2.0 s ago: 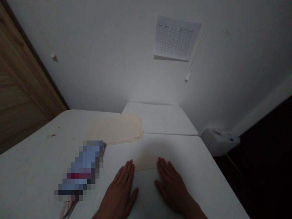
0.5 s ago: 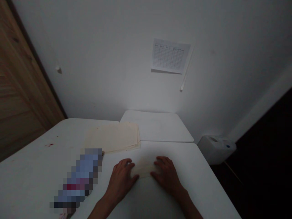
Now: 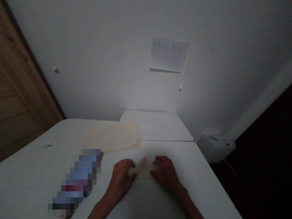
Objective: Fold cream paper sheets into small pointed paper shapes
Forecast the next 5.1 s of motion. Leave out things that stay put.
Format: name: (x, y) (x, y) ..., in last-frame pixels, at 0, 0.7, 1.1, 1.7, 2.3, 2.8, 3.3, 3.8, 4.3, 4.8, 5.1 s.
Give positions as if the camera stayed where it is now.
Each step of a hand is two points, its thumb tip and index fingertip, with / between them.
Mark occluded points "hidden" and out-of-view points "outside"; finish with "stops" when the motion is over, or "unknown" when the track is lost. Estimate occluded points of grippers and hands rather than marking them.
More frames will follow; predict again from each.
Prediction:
folded cream paper triangle: (145, 169) (145, 172) (145, 178) (145, 177) (142, 174) (141, 173) (139, 170) (140, 169) (142, 168) stops
left hand: (133, 174)/(135, 168) (131, 172)/(135, 172) (135, 183)/(138, 176) (134, 176)/(135, 167) (130, 184)/(133, 174) (129, 183)/(132, 180) (130, 182)/(133, 183) (133, 179)/(133, 183) (132, 176)/(133, 181) (131, 178)/(133, 174) (132, 178)/(131, 175)
right hand: (153, 172)/(154, 164) (157, 169)/(154, 171) (156, 177)/(153, 180) (155, 179)/(151, 179) (148, 175)/(147, 175) (147, 179)/(147, 174) (146, 178)/(142, 178) (141, 182)/(139, 179) (141, 186)/(137, 186) (142, 189)/(134, 184) (141, 190)/(134, 184)

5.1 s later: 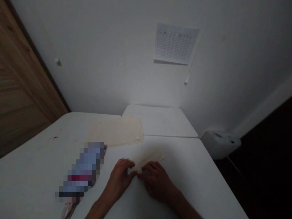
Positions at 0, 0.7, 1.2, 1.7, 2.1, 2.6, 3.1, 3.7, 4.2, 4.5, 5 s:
folded cream paper triangle: (146, 161) (145, 161) (145, 161) (145, 161) (145, 161) (145, 161) (148, 165) (147, 158) (148, 156) (146, 154) (145, 152)
left hand: (135, 171)/(135, 168) (127, 170)/(133, 170) (127, 187)/(138, 176) (123, 183)/(130, 173) (126, 186)/(136, 176) (126, 186)/(136, 174) (134, 191)/(143, 184) (153, 177)/(156, 175) (151, 174)/(155, 170) (156, 168)/(157, 169) (154, 163)/(156, 167)
right hand: (144, 183)/(137, 177) (145, 182)/(138, 178) (145, 182)/(136, 175) (144, 182)/(137, 177) (145, 182)/(136, 176) (145, 181)/(140, 180) (166, 153)/(166, 143) (162, 153)/(160, 143) (161, 153)/(159, 147) (160, 155)/(159, 147) (164, 154)/(163, 149)

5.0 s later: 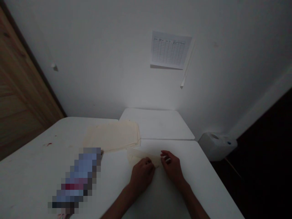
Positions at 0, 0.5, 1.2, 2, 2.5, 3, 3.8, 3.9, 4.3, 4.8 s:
folded cream paper triangle: (143, 156) (142, 157) (141, 157) (141, 157) (143, 158) (144, 159) (144, 160) (144, 160) (142, 159) (143, 170)
left hand: (152, 168)/(154, 171) (152, 166)/(153, 170) (152, 165)/(153, 170) (152, 165)/(154, 168) (148, 175)/(155, 173) (145, 180)/(153, 172) (145, 180)/(154, 173) (145, 180)/(154, 172) (144, 178)/(154, 172) (129, 164)/(131, 158)
right hand: (162, 158)/(161, 153) (162, 174)/(156, 168) (162, 175)/(156, 167) (162, 173)/(158, 165) (162, 172)/(158, 165) (160, 176)/(153, 169) (161, 173)/(158, 166) (161, 172)/(158, 166) (158, 161)/(158, 154) (158, 162)/(159, 163)

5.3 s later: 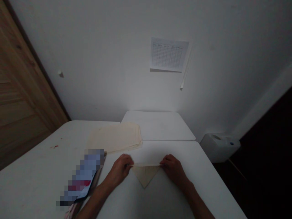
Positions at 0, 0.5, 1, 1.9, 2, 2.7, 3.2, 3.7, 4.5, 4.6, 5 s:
folded cream paper triangle: (146, 173) (147, 174) (147, 174) (147, 177) (147, 178) (146, 175) (145, 175) (146, 175) (149, 159) (148, 161) (148, 166)
left hand: (132, 164)/(132, 167) (134, 166)/(143, 166) (133, 168)/(138, 172) (135, 182)/(147, 172) (136, 183)/(148, 172) (131, 179)/(135, 172) (131, 172)/(135, 167) (131, 171)/(135, 166) (134, 163)/(137, 163) (132, 165)/(137, 164) (130, 172)/(137, 170)
right hand: (162, 164)/(160, 165) (165, 164)/(159, 165) (164, 167)/(160, 168) (153, 172)/(146, 166) (153, 172)/(146, 166) (164, 172)/(161, 167) (158, 170)/(157, 165) (156, 171)/(157, 166) (163, 161)/(162, 163) (164, 163)/(162, 165) (163, 177)/(158, 172)

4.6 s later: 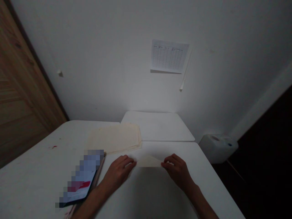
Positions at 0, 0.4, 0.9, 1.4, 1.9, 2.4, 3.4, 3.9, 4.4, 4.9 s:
folded cream paper triangle: (149, 162) (148, 167) (144, 168) (140, 170) (140, 171) (140, 173) (137, 175) (139, 173) stops
left hand: (132, 166)/(137, 165) (130, 172)/(136, 171) (133, 174)/(137, 172) (134, 171)/(135, 171) (130, 177)/(137, 178) (130, 179)/(137, 179) (127, 190)/(133, 184) (129, 187)/(136, 177) (130, 185)/(138, 172) (127, 190)/(133, 177)
right hand: (164, 164)/(162, 166) (163, 178)/(158, 173) (148, 172)/(149, 173) (145, 171)/(139, 169) (145, 171)/(139, 169) (144, 172)/(137, 169) (144, 174)/(136, 171) (144, 173)/(137, 170) stops

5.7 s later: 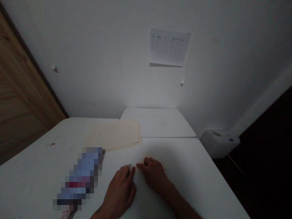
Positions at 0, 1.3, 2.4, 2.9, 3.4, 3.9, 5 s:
folded cream paper triangle: (140, 168) (154, 164) (156, 164) stops
left hand: (131, 183)/(137, 170) (147, 157)/(151, 155) (153, 166)/(153, 163) (150, 166)/(153, 163) (149, 166)/(153, 164) (153, 165)/(157, 165) (152, 168)/(154, 171)
right hand: (144, 169)/(137, 165) (164, 164)/(163, 161) (161, 166)/(160, 160) (161, 167)/(160, 160) (162, 167)/(160, 163) (163, 167)/(161, 167) (163, 169)/(159, 167)

